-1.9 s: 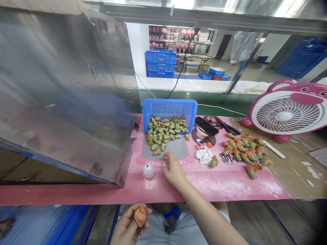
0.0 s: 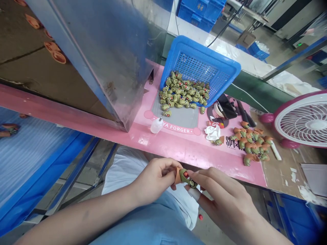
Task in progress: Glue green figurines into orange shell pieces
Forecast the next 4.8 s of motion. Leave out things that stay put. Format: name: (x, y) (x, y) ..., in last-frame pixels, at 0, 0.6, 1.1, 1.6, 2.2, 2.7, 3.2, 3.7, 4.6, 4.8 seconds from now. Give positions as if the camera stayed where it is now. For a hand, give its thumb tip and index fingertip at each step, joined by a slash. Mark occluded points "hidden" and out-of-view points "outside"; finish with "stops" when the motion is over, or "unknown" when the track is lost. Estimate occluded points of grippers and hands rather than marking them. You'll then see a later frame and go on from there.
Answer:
orange shell piece: (177, 176) (178, 174) (178, 177) (183, 184) (185, 187) (186, 185) (184, 180) (190, 168) stops
green figurine: (188, 178) (187, 178) (194, 180) (198, 187) (198, 190) (200, 188) (200, 182) (208, 171) (211, 175) (211, 176)
left hand: (179, 174)/(186, 176) (182, 172)/(186, 178) (181, 163)/(177, 186) (185, 168)/(181, 191) (188, 171)/(183, 196) (189, 169)/(184, 192) (188, 166)/(181, 187) (181, 171)/(193, 166) (191, 176)/(193, 163) (194, 178)/(193, 172)
right hand: (195, 188)/(188, 176) (193, 185)/(186, 176) (194, 188)/(193, 177) (199, 195)/(195, 184) (203, 200)/(196, 191) (199, 197)/(198, 186) (199, 192)/(198, 181) (202, 174)/(203, 176) (200, 182)/(199, 174) (200, 184)/(199, 176)

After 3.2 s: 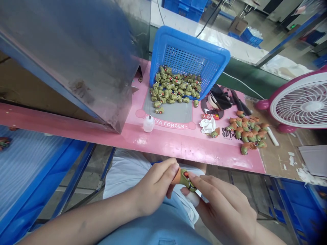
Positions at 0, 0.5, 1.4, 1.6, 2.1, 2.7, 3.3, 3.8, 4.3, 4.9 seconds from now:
orange shell piece: (176, 177) (182, 165) (179, 163) (180, 164) (179, 165) (180, 165) (179, 166) (179, 165) (178, 171) (175, 164)
green figurine: (187, 180) (193, 168) (193, 171) (193, 172) (193, 174) (192, 172) (191, 173) (191, 173) stops
left hand: (180, 163)/(174, 185) (173, 169)/(185, 162) (183, 172)/(185, 159) (186, 174)/(185, 168) (185, 176)/(185, 164) (183, 170)/(185, 163) (185, 173)/(186, 164) (185, 173)/(186, 165) (177, 165)/(182, 167) (177, 170)/(176, 165)
right hand: (192, 188)/(189, 177) (194, 169)/(196, 171) (193, 178)/(191, 170) (193, 180)/(191, 172) (194, 181)/(193, 174) (191, 180)/(193, 175) (190, 182)/(193, 179) (189, 182)/(192, 178) (189, 178)/(192, 181) (189, 178)/(188, 166)

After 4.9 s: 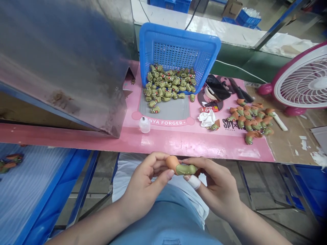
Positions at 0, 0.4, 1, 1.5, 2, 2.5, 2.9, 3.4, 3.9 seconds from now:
orange shell piece: (172, 163) (173, 164) (175, 170) (174, 168) (175, 164) (178, 167) stops
left hand: (174, 169)/(173, 164) (175, 168)/(174, 166) (175, 177)/(177, 176) (174, 176)/(175, 177) (174, 170)/(177, 173) (174, 170)/(178, 174) (177, 171)/(178, 175) (177, 168)/(177, 174) (176, 169)/(177, 171)
right hand: (187, 176)/(184, 164) (185, 178)/(184, 168) (191, 170)/(184, 159) (189, 172)/(186, 160) (194, 175)/(186, 163) (190, 176)/(190, 167) (193, 177)/(189, 166) (195, 178)/(187, 166) (191, 174)/(191, 165)

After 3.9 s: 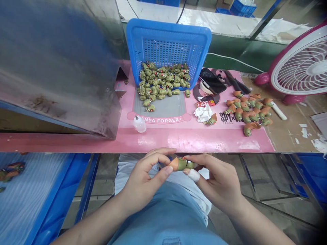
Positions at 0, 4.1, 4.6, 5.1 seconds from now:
clear plastic glue bottle: (139, 124) hidden hidden (212, 208)
orange shell piece: (174, 164) (237, 123) stops
green figurine: (186, 164) (239, 129) stops
left hand: (171, 166)/(173, 168) (171, 172)/(172, 172) (169, 173)/(170, 172) (166, 172)/(168, 170)

